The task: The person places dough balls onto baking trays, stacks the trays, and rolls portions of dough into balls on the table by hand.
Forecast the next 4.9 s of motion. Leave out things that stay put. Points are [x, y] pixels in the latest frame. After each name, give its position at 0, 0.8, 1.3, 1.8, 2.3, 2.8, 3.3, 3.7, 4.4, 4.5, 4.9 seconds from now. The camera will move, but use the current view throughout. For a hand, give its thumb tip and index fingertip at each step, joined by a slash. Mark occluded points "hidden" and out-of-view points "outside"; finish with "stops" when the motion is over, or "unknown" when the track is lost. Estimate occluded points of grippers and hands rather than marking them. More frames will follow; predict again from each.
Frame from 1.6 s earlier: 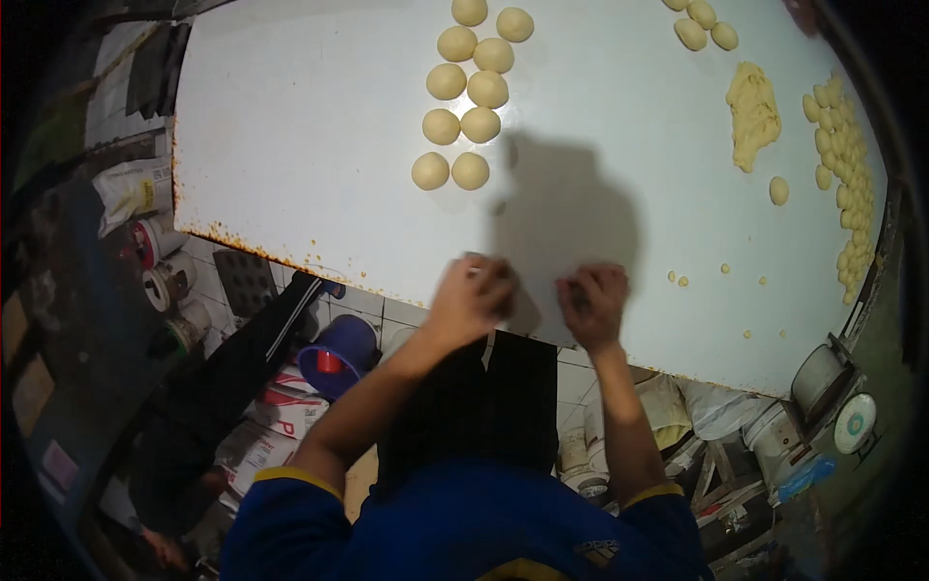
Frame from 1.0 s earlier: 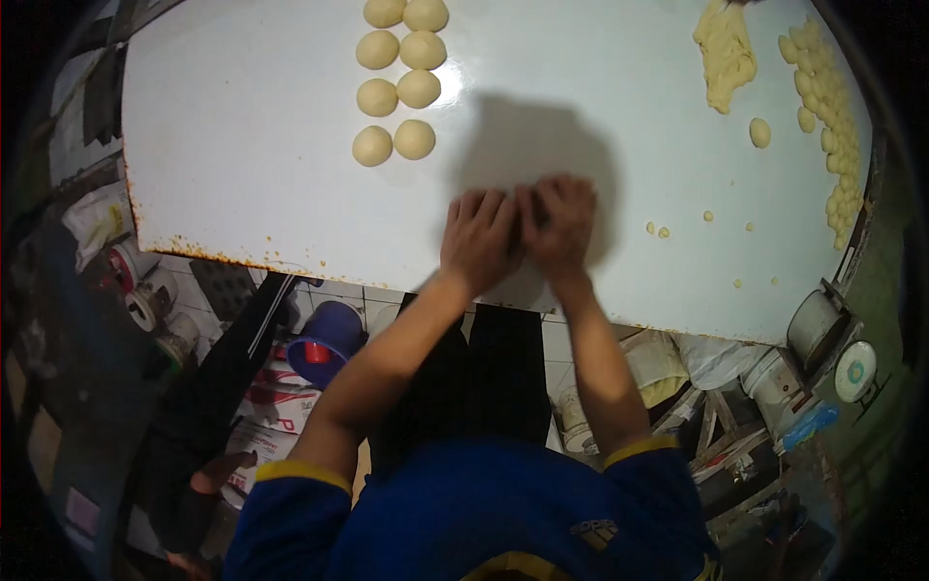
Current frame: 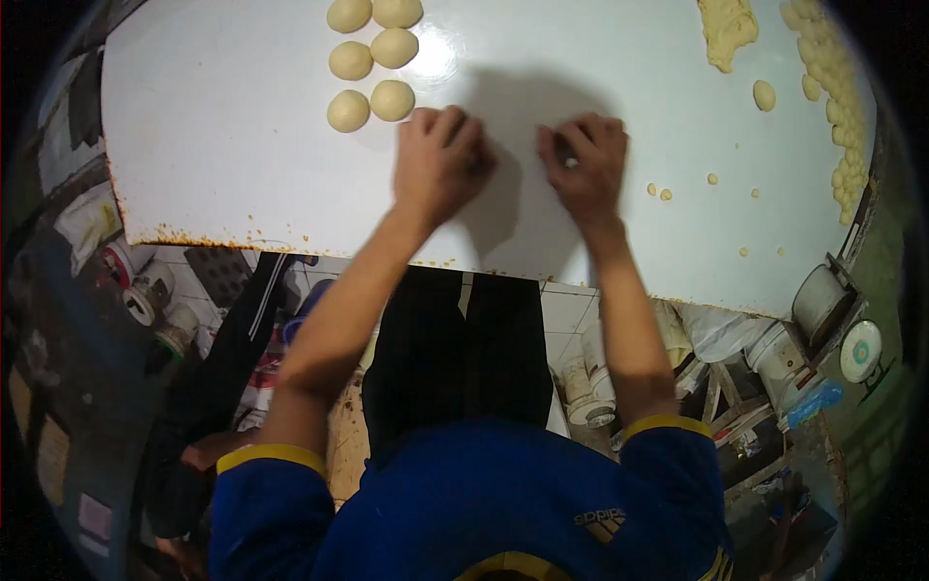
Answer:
dough ball: hidden hidden hidden [479, 195] [432, 67] [448, 63] stops
dough ball: [572, 158] [584, 188] [591, 206] [579, 181] [434, 109] [431, 106] stops
dough ball: hidden hidden hidden hidden hidden hidden [571, 35] [517, 95] [449, 183] hidden hidden
dough ball: hidden hidden hidden hidden hidden hidden [632, 68] [612, 103] [584, 151] hidden hidden
left hand: [482, 166]/[477, 146] [507, 191]/[505, 172] [472, 204]/[474, 189] [478, 222]/[486, 187] [428, 96]/[402, 54] [474, 111]/[473, 64] [543, 127]/[510, 77] [524, 188]/[508, 164] [472, 177]/[457, 166] [506, 182]/[493, 166] [505, 189]/[492, 174]
right hand: [537, 145]/[551, 151] [526, 159]/[540, 167] [564, 185]/[578, 191] [575, 187]/[572, 157] [454, 117]/[448, 69] outside [580, 66]/[590, 26] [528, 167]/[535, 147] [549, 151]/[560, 150] [517, 168]/[531, 165] [521, 173]/[534, 175]

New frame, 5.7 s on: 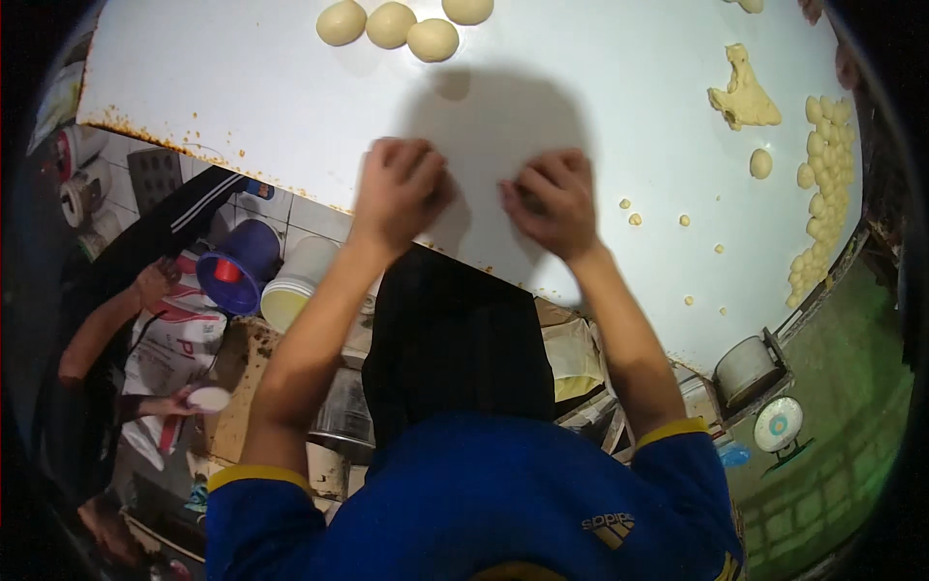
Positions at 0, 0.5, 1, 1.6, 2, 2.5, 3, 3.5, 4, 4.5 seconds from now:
dough ball: hidden hidden hidden hidden hidden [410, 126] outside outside stops
dough ball: hidden hidden hidden hidden hidden [524, 23] outside outside stops
left hand: [440, 171]/[434, 151] [431, 128]/[426, 113] [462, 159]/[459, 144] [454, 139]/[453, 124] [457, 143]/[456, 124] [410, 151]/[432, 99] outside [582, 36]/outside [558, 190]/[544, 144] [464, 212]/[454, 186]
right hand: [509, 172]/[525, 176] [520, 120]/[537, 128] [492, 137]/[507, 145] [495, 124]/[510, 124] [500, 113]/[519, 114] [517, 48]/[525, 9] outside outside [581, 140]/[584, 134] [506, 177]/[514, 168]

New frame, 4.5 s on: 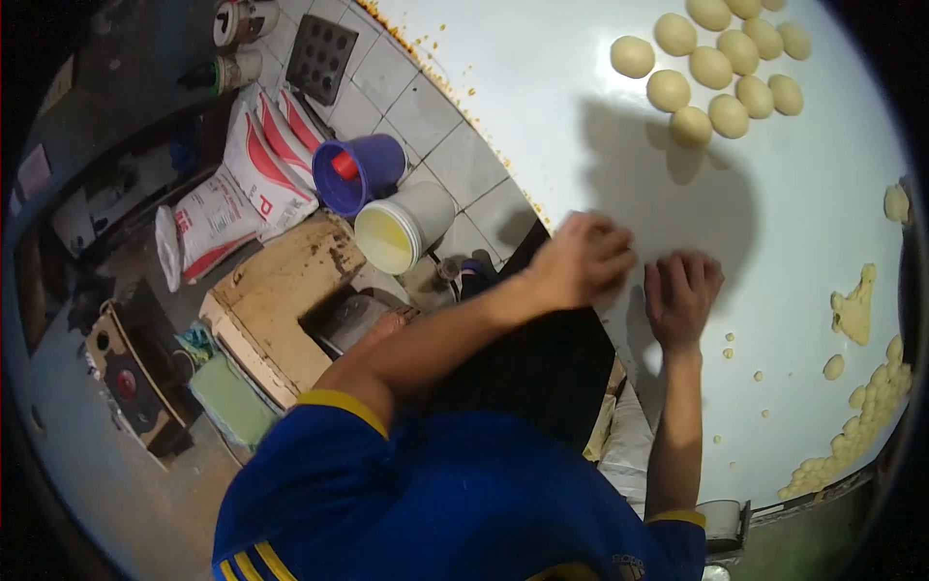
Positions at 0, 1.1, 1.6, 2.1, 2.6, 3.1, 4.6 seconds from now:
dough ball: hidden hidden [604, 193] [615, 194] [627, 196] [639, 198] [747, 154]
dough ball: hidden hidden [711, 283] [712, 275] [714, 267] [716, 258] [691, 173]
left hand: [616, 265]/[625, 242] [638, 236]/[646, 220] [615, 196]/[623, 181] [648, 205]/[657, 190] [628, 214]/[634, 201] [622, 226]/[648, 197] [604, 243]/[615, 213]
right hand: [663, 260]/[673, 257] [669, 239]/[679, 251] [699, 244]/[707, 258] [684, 206]/[694, 218] [686, 246]/[696, 256] [708, 261]/[724, 234] [683, 265]/[702, 264]

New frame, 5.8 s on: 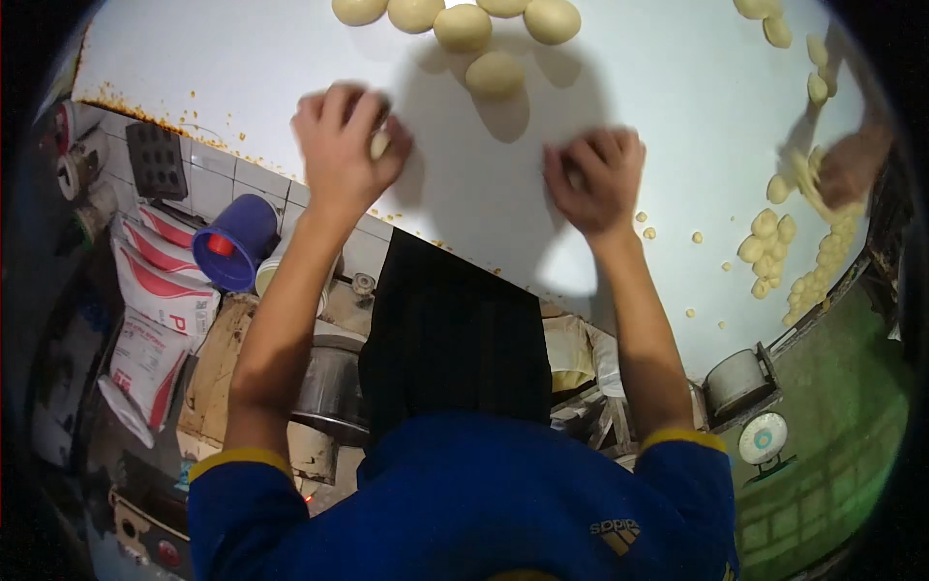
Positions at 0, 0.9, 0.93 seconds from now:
left hand: [403, 139]/[391, 120] [443, 169]/[442, 154] [435, 180]/[435, 167]
right hand: [541, 165]/[554, 173] [486, 174]/[500, 171] [491, 182]/[504, 178]

